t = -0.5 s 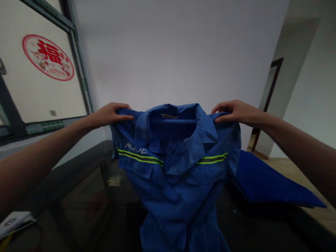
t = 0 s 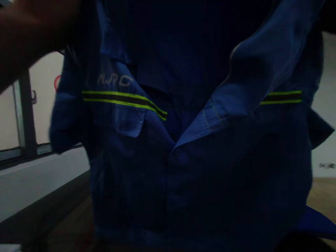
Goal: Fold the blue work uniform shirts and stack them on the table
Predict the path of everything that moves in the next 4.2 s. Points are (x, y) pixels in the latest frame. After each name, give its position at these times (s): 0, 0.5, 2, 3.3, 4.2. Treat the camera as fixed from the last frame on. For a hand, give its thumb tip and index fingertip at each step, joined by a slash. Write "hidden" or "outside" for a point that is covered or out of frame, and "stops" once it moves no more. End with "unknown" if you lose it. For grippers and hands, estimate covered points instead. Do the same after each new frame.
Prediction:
blue work shirt with reflective stripes: (179, 169) (172, 157) (177, 249) (176, 248) (176, 243)

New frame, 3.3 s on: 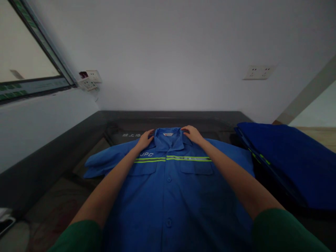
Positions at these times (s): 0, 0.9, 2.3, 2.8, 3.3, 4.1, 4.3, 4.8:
blue work shirt with reflective stripes: (171, 189) (170, 187) (171, 191) (166, 194) (168, 192) (168, 198) (170, 197) (170, 194)
left hand: (153, 136)/(154, 130) (162, 139)/(162, 132) (121, 146)/(121, 142) (108, 149)/(107, 148) (97, 142)/(96, 137) (86, 179)/(87, 167) (88, 180)/(91, 169) (125, 149)/(127, 143)
right hand: (184, 133)/(180, 130) (177, 138)/(178, 130) (207, 144)/(204, 139) (148, 144)/(148, 140) (145, 142)/(150, 136) (147, 141)/(152, 135) (146, 141)/(151, 134) (202, 142)/(199, 138)

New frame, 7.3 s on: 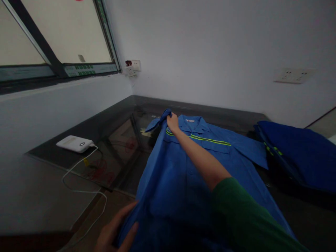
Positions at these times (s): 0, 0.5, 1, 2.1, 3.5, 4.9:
blue work shirt with reflective stripes: (192, 174) (202, 175) (200, 173) (198, 170) (200, 174) (197, 174)
right hand: (168, 116)/(165, 116) (194, 133)/(192, 130) (192, 136)/(190, 131) (191, 137)/(188, 134) (189, 137)/(188, 134) (192, 137)/(188, 134)

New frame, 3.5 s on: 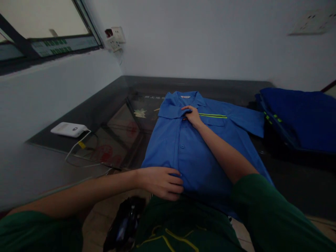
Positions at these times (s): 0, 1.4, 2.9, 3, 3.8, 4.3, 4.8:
blue work shirt with reflective stripes: (192, 147) (191, 148) (191, 138) (191, 137) (190, 140) (188, 141) (186, 139)
left hand: (175, 196)/(172, 197) (171, 205)/(170, 208) (175, 92)/(175, 96) (176, 93)/(175, 97) (168, 95)/(167, 95) (165, 104)/(164, 108) (165, 103)/(163, 107)
right hand: (183, 113)/(181, 110) (187, 113)/(182, 110) (193, 110)/(198, 97) (192, 115)/(191, 104) (196, 123)/(193, 119) (170, 96)/(170, 95) (170, 96)/(168, 95)

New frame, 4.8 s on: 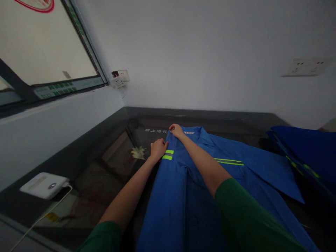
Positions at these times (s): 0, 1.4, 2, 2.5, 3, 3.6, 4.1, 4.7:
blue work shirt with reflective stripes: (194, 189) (199, 199) (198, 200) (197, 201) (198, 199) (200, 204) stops
left hand: (167, 142)/(165, 145) (175, 153)/(179, 148) (177, 153)/(180, 148) (177, 157)/(181, 154) (178, 158)/(182, 154) (182, 168)/(182, 169) (184, 171)/(189, 163) (179, 225)/(175, 229)
right hand: (172, 132)/(169, 130) (188, 169)/(181, 166) (187, 170)/(180, 164) (183, 170)/(181, 167) (182, 172)/(182, 172) (185, 179)/(187, 177) (190, 177)/(190, 175) (180, 172)/(182, 167)

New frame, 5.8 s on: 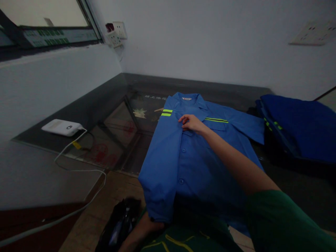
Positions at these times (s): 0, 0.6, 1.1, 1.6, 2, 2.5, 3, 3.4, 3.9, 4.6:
left hand: (164, 223)/(164, 207) (160, 222)/(158, 223) (178, 167)/(182, 150) (175, 135)/(176, 124) (179, 110)/(175, 104) (178, 102)/(173, 99) (177, 101)/(169, 97) (177, 101)/(171, 97) (187, 94)/(186, 89) (262, 131)/(255, 122)
right hand: (183, 128)/(179, 122) (183, 125)/(180, 123) (179, 132)/(176, 124) (179, 132)/(176, 124) (178, 133)/(176, 124) (179, 131)/(176, 122) (179, 129)/(176, 120) (179, 132)/(178, 123) (217, 158)/(209, 149) (271, 224)/(255, 217)

